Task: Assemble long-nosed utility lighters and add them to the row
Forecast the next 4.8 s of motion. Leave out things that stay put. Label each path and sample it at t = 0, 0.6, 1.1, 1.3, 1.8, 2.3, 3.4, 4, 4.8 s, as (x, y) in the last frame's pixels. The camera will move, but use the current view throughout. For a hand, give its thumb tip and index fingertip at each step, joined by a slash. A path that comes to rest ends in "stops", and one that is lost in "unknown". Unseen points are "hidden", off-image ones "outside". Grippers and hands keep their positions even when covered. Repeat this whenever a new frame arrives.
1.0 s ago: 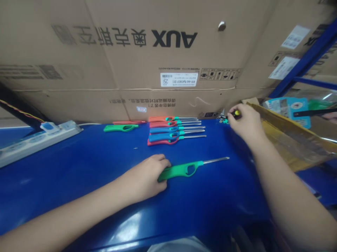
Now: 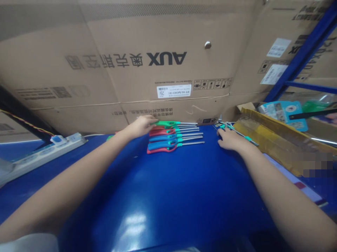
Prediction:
red lighter shell half: (130, 133) (130, 133) (131, 133) (132, 132) (133, 132) (137, 131) (179, 175) (169, 171) (172, 170)
red lighter shell half: (130, 135) (130, 135) (131, 134) (132, 134) (134, 133) (137, 132) (179, 178) (170, 175) (167, 166)
left hand: (156, 125)/(160, 123) (156, 128)/(157, 126) (149, 126)/(151, 124) (138, 132)/(135, 128) (129, 135)/(130, 134) (137, 132)/(135, 134) (179, 182)/(179, 179) (164, 180)/(169, 168) (161, 173)/(165, 159)

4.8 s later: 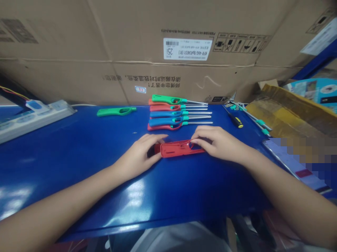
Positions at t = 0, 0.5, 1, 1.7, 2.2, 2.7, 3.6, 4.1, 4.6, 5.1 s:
red lighter shell half: (180, 149) (179, 165) (176, 161) (176, 159) (176, 159) (175, 159) (168, 162) (171, 162) stops
metal lighter nozzle with wires: hidden hidden hidden hidden (245, 113) (246, 106) (195, 143) (198, 143) (198, 151) (200, 154)
left hand: (163, 152)/(168, 137) (167, 156)/(170, 144) (162, 158)/(171, 151) (159, 157)/(168, 151) (167, 166)/(173, 153) (164, 167)/(170, 158) (154, 170)/(151, 162) (169, 165)/(170, 155) (164, 158)/(166, 156) (165, 156)/(166, 155)
right hand: (193, 141)/(193, 145) (190, 155)/(186, 149) (188, 155)/(189, 152) (232, 111)/(229, 109) (238, 118)/(243, 115) (238, 110)/(242, 107) (188, 145)/(195, 148) (192, 145)/(196, 148) (190, 156)/(192, 156) (193, 161)/(189, 161)

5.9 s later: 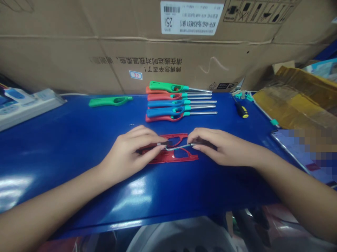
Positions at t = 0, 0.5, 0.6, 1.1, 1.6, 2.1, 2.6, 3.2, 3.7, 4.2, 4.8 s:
metal lighter nozzle with wires: (202, 143) (203, 148) (203, 149) (204, 152) (204, 151) (204, 151) (205, 150) (202, 147) (201, 148) (205, 148) (206, 150)
left hand: (163, 148)/(168, 142) (164, 151)/(170, 147) (165, 153)/(171, 149) (166, 155)/(173, 151) (165, 154)/(169, 154) (165, 156)/(167, 155) (165, 163)/(166, 157) (165, 161)/(170, 154) stops
right hand: (196, 148)/(189, 146) (198, 151)/(190, 154) (198, 153)/(190, 156) (200, 157)/(189, 154) (199, 156)/(196, 154) (198, 155)/(193, 156) (198, 154)/(198, 156) (201, 148)/(192, 151) (201, 148)/(193, 153) (198, 151)/(195, 155) (200, 151)/(198, 154)

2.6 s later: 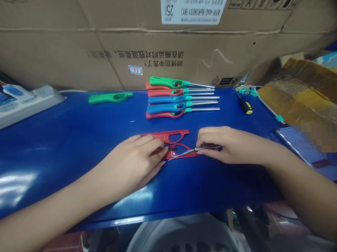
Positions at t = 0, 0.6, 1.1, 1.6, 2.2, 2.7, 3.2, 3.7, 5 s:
left hand: (167, 160)/(167, 154) (167, 158)/(171, 151) (167, 157)/(172, 150) (167, 156)/(172, 151) (167, 156)/(173, 150) (168, 156)/(173, 150) (168, 155)/(173, 149) (169, 156)/(174, 150) (171, 158)/(179, 149)
right hand: (201, 151)/(200, 153) (204, 145)/(194, 148) (204, 145)/(195, 150) (200, 148)/(197, 152) (202, 148)/(200, 151) (203, 148)/(201, 154) (208, 147)/(207, 156) (207, 148)/(204, 154) (192, 150)/(189, 152)

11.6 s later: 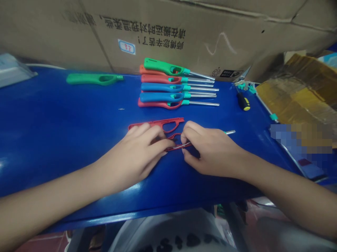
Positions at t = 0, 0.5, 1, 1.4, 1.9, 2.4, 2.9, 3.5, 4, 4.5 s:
right hand: (186, 148)/(186, 145) (187, 148)/(184, 145) (186, 148)/(183, 146) (187, 149)/(185, 146) (188, 147)/(185, 146) (187, 148)/(184, 145) (185, 147)/(184, 145) (186, 140)/(184, 141) (189, 145)/(183, 146) (186, 146)/(182, 146)

